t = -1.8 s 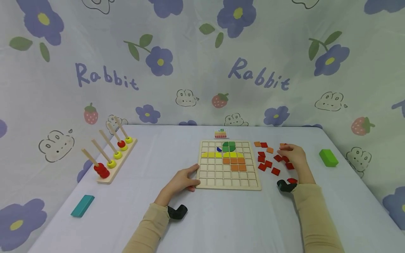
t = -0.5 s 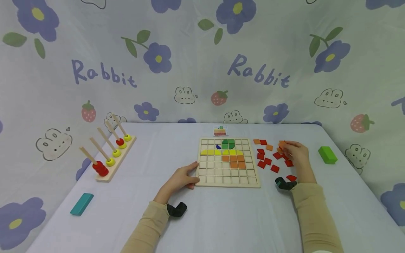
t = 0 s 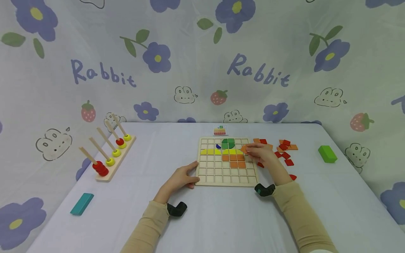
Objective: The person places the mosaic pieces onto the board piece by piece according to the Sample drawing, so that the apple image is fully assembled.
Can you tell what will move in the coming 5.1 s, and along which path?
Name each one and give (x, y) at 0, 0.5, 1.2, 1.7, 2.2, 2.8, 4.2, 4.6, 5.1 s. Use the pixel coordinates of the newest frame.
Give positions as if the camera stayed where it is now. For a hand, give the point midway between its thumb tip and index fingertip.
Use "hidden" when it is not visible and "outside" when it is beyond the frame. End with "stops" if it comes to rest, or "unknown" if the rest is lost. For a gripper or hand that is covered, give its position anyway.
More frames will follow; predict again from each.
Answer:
orange square tile: (245, 149) (227, 161) (226, 164) stops
orange square tile: (294, 147) (294, 147) (294, 147) (294, 147) (294, 147) (296, 149) (223, 153) (218, 157) (218, 158)
right hand: (244, 147) (225, 159) (227, 160) (274, 142) (295, 148) (296, 150) (220, 151) (216, 155) (215, 157)

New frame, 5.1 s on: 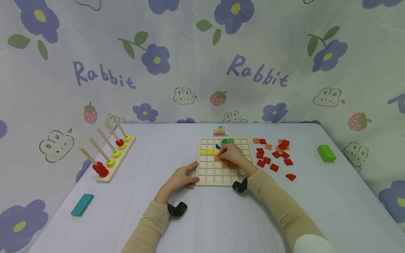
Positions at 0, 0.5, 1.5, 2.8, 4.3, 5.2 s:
orange square tile: (268, 146) (268, 146) (268, 146) (217, 155) (218, 164) (218, 164)
right hand: (215, 157) (239, 143) (268, 147) (214, 157) (215, 164) (252, 141)

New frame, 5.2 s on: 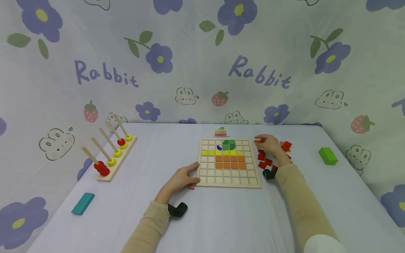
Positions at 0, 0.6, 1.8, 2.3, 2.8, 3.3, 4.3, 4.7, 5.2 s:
orange square tile: (257, 142) (256, 142) (212, 157) stops
orange square tile: (281, 151) (281, 151) (281, 151) (281, 151) (281, 151) (281, 151) (282, 151) (282, 150) (252, 151)
right hand: (253, 142) (254, 143) (207, 160) (207, 160) (222, 152) (264, 146) (279, 150) (279, 147) (248, 149)

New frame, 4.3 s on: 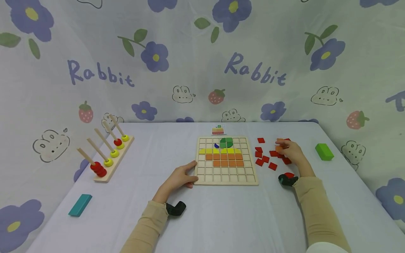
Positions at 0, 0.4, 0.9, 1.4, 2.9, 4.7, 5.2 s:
orange square tile: (278, 148) (279, 148) (249, 149) (217, 157) (209, 163) stops
orange square tile: (284, 146) (284, 146) (284, 146) (284, 146) (284, 146) hidden (242, 147)
right hand: (276, 147) (276, 145) (245, 147) (212, 157) (239, 140) unknown

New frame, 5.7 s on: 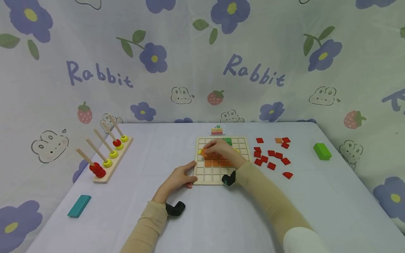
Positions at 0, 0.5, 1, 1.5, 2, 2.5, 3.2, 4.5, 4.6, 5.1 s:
orange square tile: (278, 141) (278, 141) (278, 141) (278, 141) (279, 140) (279, 140) (270, 139) (201, 162) stops
right hand: (200, 151) (197, 156) (199, 153) (234, 136) (273, 137) (277, 140) (267, 139) (197, 161) stops

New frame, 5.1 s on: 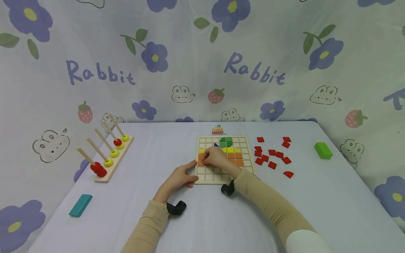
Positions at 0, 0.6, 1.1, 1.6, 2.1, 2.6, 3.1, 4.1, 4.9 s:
red square tile: (258, 153) (258, 153) (258, 153) (258, 153) (255, 149) (217, 159) (201, 168) stops
right hand: (198, 163) (225, 150) (255, 149) (255, 153) (251, 149) (213, 158) (197, 168) (230, 153) (263, 156)

